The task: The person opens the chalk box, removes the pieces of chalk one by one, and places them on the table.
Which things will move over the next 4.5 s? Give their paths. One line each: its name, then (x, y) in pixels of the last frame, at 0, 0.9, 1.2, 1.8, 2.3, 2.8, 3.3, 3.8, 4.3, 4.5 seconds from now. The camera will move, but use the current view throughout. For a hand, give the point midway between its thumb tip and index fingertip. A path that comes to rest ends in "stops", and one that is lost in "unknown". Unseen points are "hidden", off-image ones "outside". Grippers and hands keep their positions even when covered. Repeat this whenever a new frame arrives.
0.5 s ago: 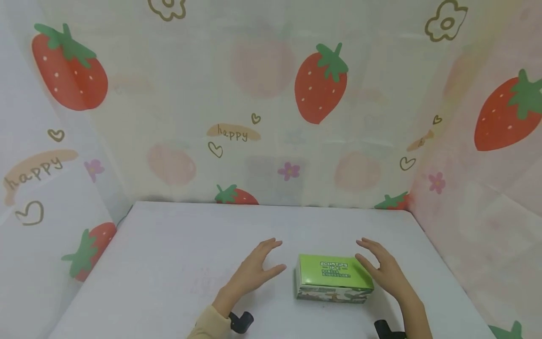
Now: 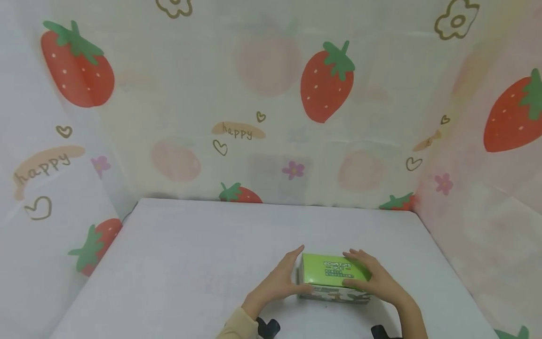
right hand: (336, 259) (336, 264) (336, 264) (340, 253) (343, 242) (366, 248) (370, 257) (369, 249) (362, 244) (360, 243)

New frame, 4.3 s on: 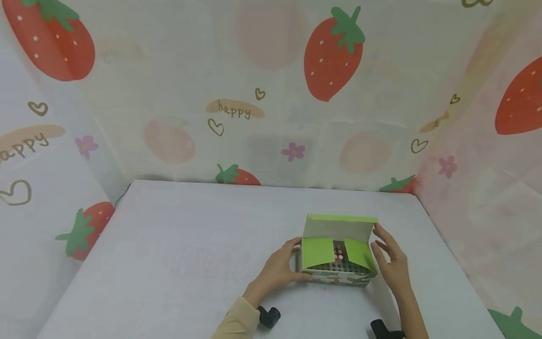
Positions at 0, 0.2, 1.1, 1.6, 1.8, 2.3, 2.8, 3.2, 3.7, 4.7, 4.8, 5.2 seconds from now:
right hand: (364, 231) (362, 230) (358, 231) (358, 232) (358, 231) (364, 242) (351, 265) (344, 272) (354, 268) (360, 265) stops

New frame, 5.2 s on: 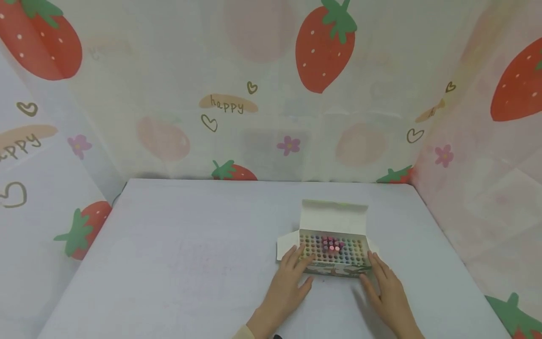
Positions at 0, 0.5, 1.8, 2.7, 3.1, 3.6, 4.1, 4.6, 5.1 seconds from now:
red chalk stick: hidden hidden hidden hidden hidden (324, 240) (325, 236) (311, 234) (280, 234)
left hand: (308, 260) (307, 258) (304, 249) (316, 232) (317, 233) (317, 234) (319, 225) (303, 221) (273, 219)
right hand: (355, 257) (358, 245) (340, 233) stops

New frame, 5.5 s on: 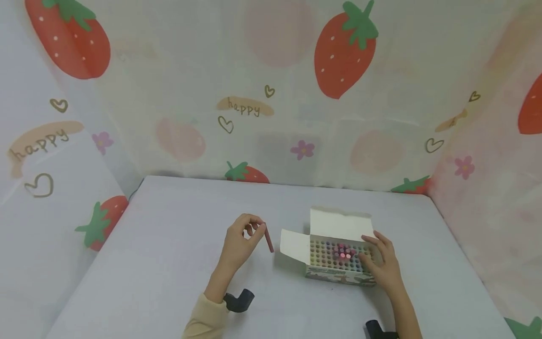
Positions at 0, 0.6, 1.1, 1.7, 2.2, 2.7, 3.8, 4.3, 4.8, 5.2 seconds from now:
red chalk stick: (268, 239) (251, 247) (249, 260) stops
left hand: (262, 222) (247, 229) (248, 238) (251, 240) (252, 240) (253, 235) (302, 238) (315, 244) (324, 242) (328, 241)

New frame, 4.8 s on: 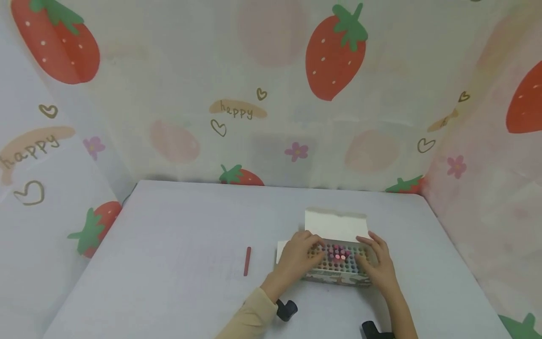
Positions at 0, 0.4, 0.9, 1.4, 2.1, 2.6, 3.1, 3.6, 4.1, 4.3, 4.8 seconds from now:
purple chalk stick: hidden hidden hidden hidden hidden hidden hidden (330, 249) (325, 245) (321, 243) (302, 243)
left hand: (318, 244) (323, 242) (324, 243) (324, 243) (324, 243) (324, 242) (324, 242) (323, 239) (317, 229) (313, 229) (295, 229)

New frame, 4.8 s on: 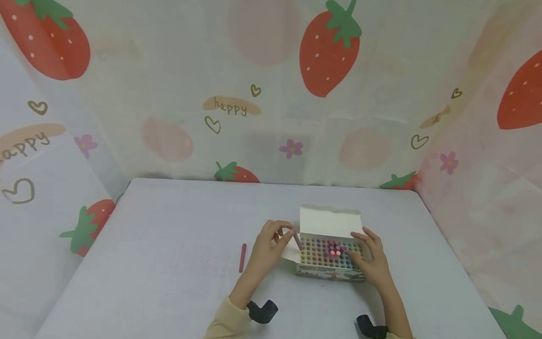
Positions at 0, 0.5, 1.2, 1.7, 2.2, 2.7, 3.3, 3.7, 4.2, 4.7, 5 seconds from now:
purple chalk stick: (297, 240) (277, 241) (245, 243) (233, 260) stops
left hand: (289, 226) (270, 228) (240, 229) (234, 238) (236, 239) (237, 239) (242, 230) (262, 225) (300, 232) (330, 243) (337, 242)

